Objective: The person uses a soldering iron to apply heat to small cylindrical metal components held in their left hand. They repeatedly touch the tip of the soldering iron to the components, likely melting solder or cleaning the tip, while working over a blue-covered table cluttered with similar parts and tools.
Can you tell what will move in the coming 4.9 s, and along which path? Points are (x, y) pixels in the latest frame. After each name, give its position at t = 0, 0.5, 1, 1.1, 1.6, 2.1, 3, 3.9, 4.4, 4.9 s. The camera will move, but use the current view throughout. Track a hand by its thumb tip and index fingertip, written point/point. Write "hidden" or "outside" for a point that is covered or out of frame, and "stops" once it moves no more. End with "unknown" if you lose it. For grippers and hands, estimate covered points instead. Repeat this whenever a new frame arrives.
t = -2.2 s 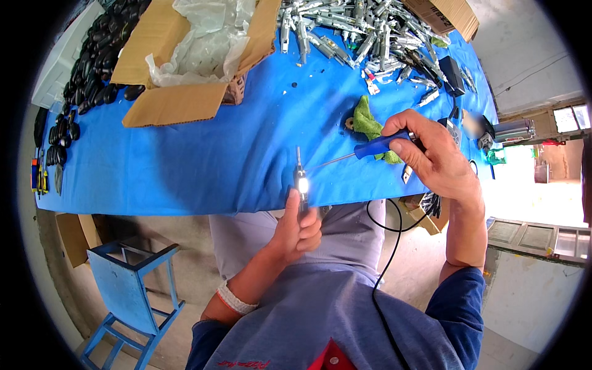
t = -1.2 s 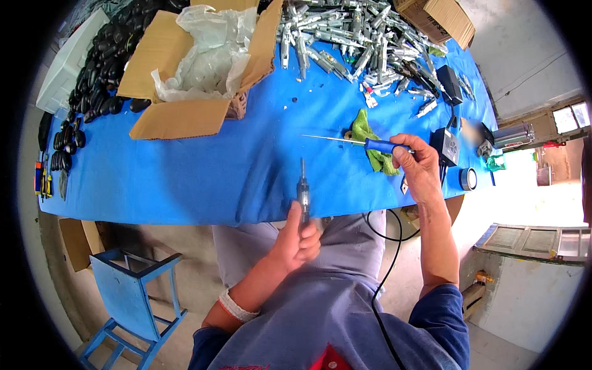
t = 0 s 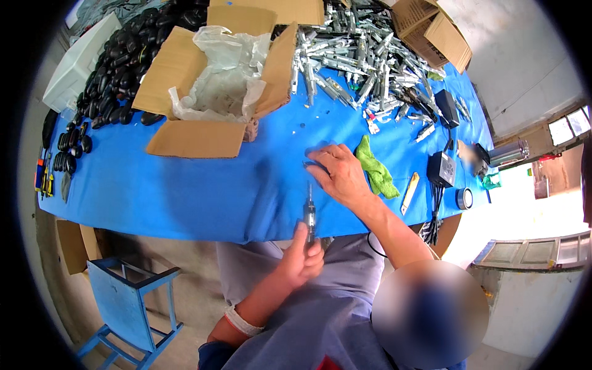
blue-handled screwdriver: (344, 176) (344, 176) (344, 176) (344, 176) (344, 176) (360, 196) (382, 223) stops
right hand: (315, 168)/(316, 155) (306, 167)/(307, 162) (365, 99)/(357, 92) (307, 56)/(302, 47) (379, 178)/(382, 172) (378, 212)/(385, 202) (407, 231)/(407, 223) stops

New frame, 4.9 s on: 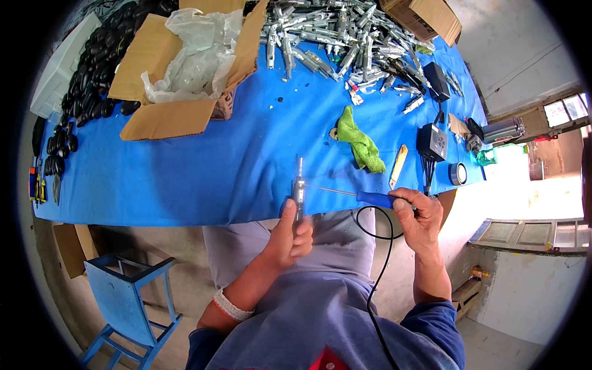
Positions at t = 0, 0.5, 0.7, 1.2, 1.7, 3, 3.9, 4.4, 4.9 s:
blue-handled screwdriver: (367, 197) (371, 196) (370, 196) (368, 197) (370, 197) (331, 160) (304, 143) (298, 168) (292, 155)
right hand: (393, 202)/(393, 194) (398, 200)/(398, 193) (398, 201)/(397, 193) (396, 202)/(395, 195) (397, 201)/(396, 194) (351, 131)/(341, 134) (309, 95)/(296, 124) (322, 109)/(317, 151) (309, 101)/(291, 121)

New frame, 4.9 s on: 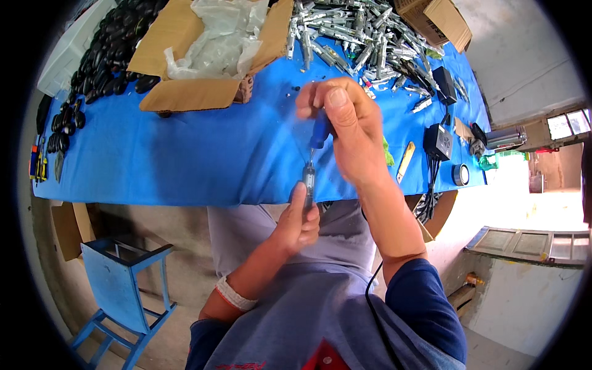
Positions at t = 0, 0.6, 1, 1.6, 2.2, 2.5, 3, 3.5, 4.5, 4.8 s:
blue-handled screwdriver: (319, 134) (333, 140) (331, 134) (322, 133) (338, 134) (332, 131) (352, 138) (341, 130) (339, 140) (342, 141)
right hand: (339, 86)/(317, 105) (328, 112)/(321, 145) (356, 90)/(334, 107) (321, 85)/(305, 109) (327, 103)/(333, 138) (348, 84)/(324, 104) (349, 105)/(336, 144) (369, 82)/(344, 92) (329, 120)/(343, 108) (342, 128)/(342, 112)

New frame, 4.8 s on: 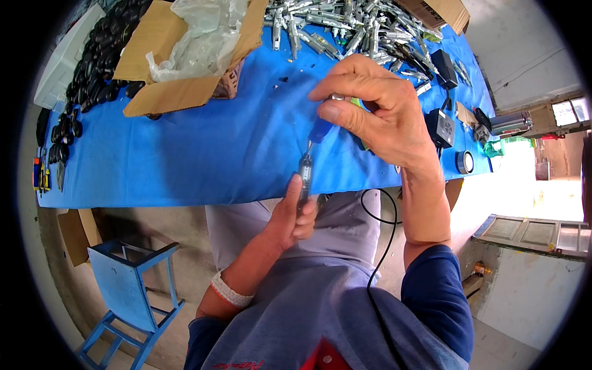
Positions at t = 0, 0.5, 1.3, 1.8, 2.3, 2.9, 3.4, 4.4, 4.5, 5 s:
right hand: (320, 115)/(320, 98) (336, 102)/(333, 86) (331, 123)/(327, 95) (334, 124)/(335, 93) (337, 129)/(328, 107) (339, 119)/(331, 94) (340, 110)/(348, 81) (330, 117)/(331, 89) (337, 114)/(334, 89) (330, 126)/(333, 95)

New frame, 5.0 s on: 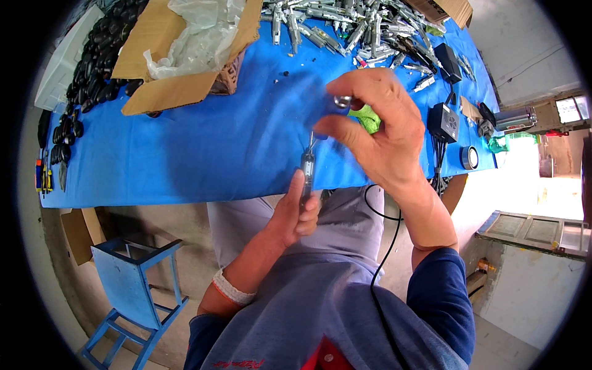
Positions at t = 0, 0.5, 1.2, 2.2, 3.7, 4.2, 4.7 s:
right hand: (330, 120)/(333, 88) (328, 124)/(324, 93) (334, 109)/(333, 74) (330, 115)/(337, 79) (338, 110)/(339, 79) (340, 109)/(339, 83) (353, 103)/(341, 79)

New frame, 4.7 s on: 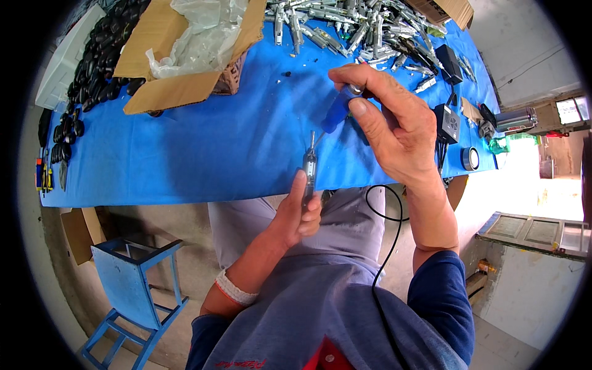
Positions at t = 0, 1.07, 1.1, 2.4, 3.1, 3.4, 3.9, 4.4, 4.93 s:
blue-handled screwdriver: (334, 117) (344, 103) (343, 100) (346, 97) (346, 97) (346, 97) (346, 97) (349, 97) (383, 103)
right hand: (356, 104)/(344, 79) (354, 121)/(360, 115) (354, 120)/(360, 114) (324, 152)/(326, 151) outside outside (395, 117)/(394, 117) (350, 129)/(362, 115) (401, 130)/(400, 117)

